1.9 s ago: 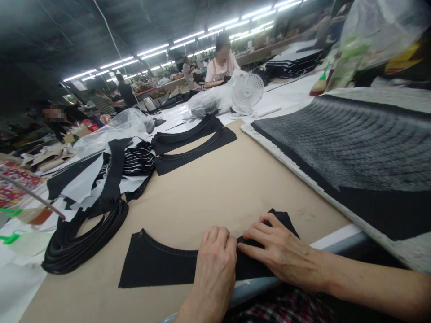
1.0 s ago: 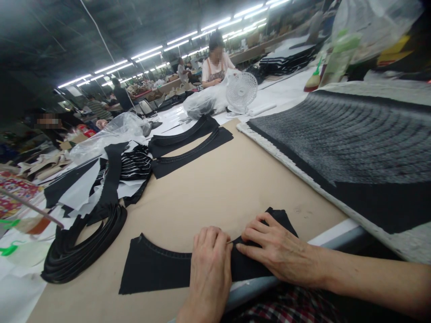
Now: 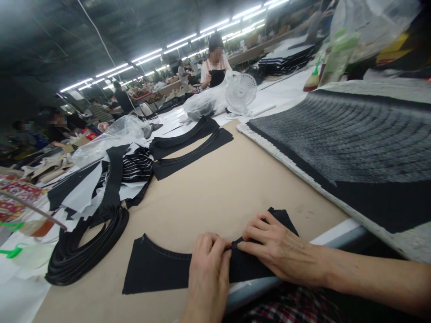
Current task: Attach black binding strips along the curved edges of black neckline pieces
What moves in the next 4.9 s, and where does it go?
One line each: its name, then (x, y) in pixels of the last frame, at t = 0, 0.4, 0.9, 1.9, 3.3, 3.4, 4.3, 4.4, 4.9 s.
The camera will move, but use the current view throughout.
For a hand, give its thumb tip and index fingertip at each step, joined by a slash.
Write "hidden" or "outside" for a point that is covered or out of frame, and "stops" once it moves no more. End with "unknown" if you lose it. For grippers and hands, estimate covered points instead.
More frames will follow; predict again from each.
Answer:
black neckline piece with bound edge: (187, 270) (195, 271) stops
left hand: (223, 250)/(231, 250) (230, 272)/(238, 249) (229, 274)/(236, 252) (229, 275)/(235, 250) stops
right hand: (251, 249)/(241, 251) (246, 242)/(244, 247) (238, 242)/(235, 247) (238, 240)/(245, 250) (236, 240)/(243, 249) (235, 240)/(243, 249) (238, 235)/(244, 244) (237, 232)/(242, 242) (237, 241)/(239, 246)

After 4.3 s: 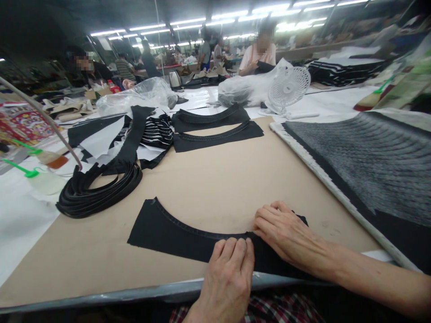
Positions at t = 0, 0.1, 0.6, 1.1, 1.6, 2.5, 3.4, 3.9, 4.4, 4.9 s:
right hand: (259, 228)/(262, 238) (258, 225)/(261, 235) (257, 233)/(257, 238) (259, 233)/(262, 244) (264, 226)/(248, 230) (265, 237)/(250, 240) (274, 240)/(252, 240) (277, 244)/(251, 239) (283, 247)/(257, 239) (285, 248)/(262, 243)

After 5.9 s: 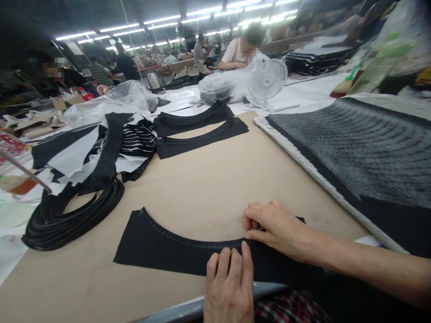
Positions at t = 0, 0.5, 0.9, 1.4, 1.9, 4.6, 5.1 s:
black neckline piece with bound edge: (204, 258) (204, 258) (203, 260) (205, 262) (210, 261) (209, 261) (179, 241)
left hand: (245, 272)/(246, 246) (246, 273)/(246, 245) (246, 273)/(247, 246) (181, 254)/(194, 237) (191, 264)/(205, 238) (168, 241)/(162, 217) (137, 224)/(133, 221)
right hand: (248, 232)/(251, 233) (247, 230)/(252, 235) (248, 232)/(248, 234) (243, 245)/(221, 248) (240, 251)/(215, 249) unknown

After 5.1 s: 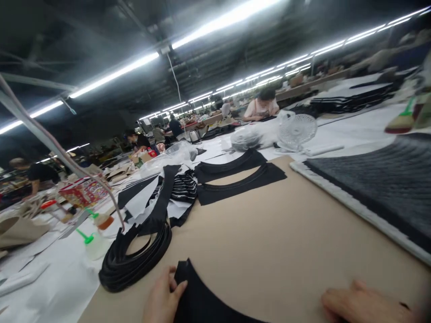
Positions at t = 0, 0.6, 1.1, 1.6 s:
black neckline piece with bound edge: (226, 316) (234, 190) (237, 182) (239, 193)
left hand: (182, 279)/(178, 272) (202, 192)/(196, 188) (215, 201)/(214, 197) (300, 246)/(308, 235)

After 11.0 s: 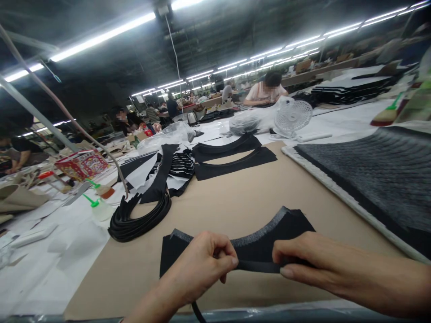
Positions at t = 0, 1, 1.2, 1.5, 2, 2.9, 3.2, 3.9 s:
black binding strip: (246, 266) (234, 246) stops
left hand: (237, 262)/(237, 271) (226, 245)/(226, 247) stops
right hand: (285, 269)/(286, 271) (248, 238)/(252, 247) (247, 239)/(252, 247) (248, 236)/(252, 246) (247, 236)/(250, 247) stops

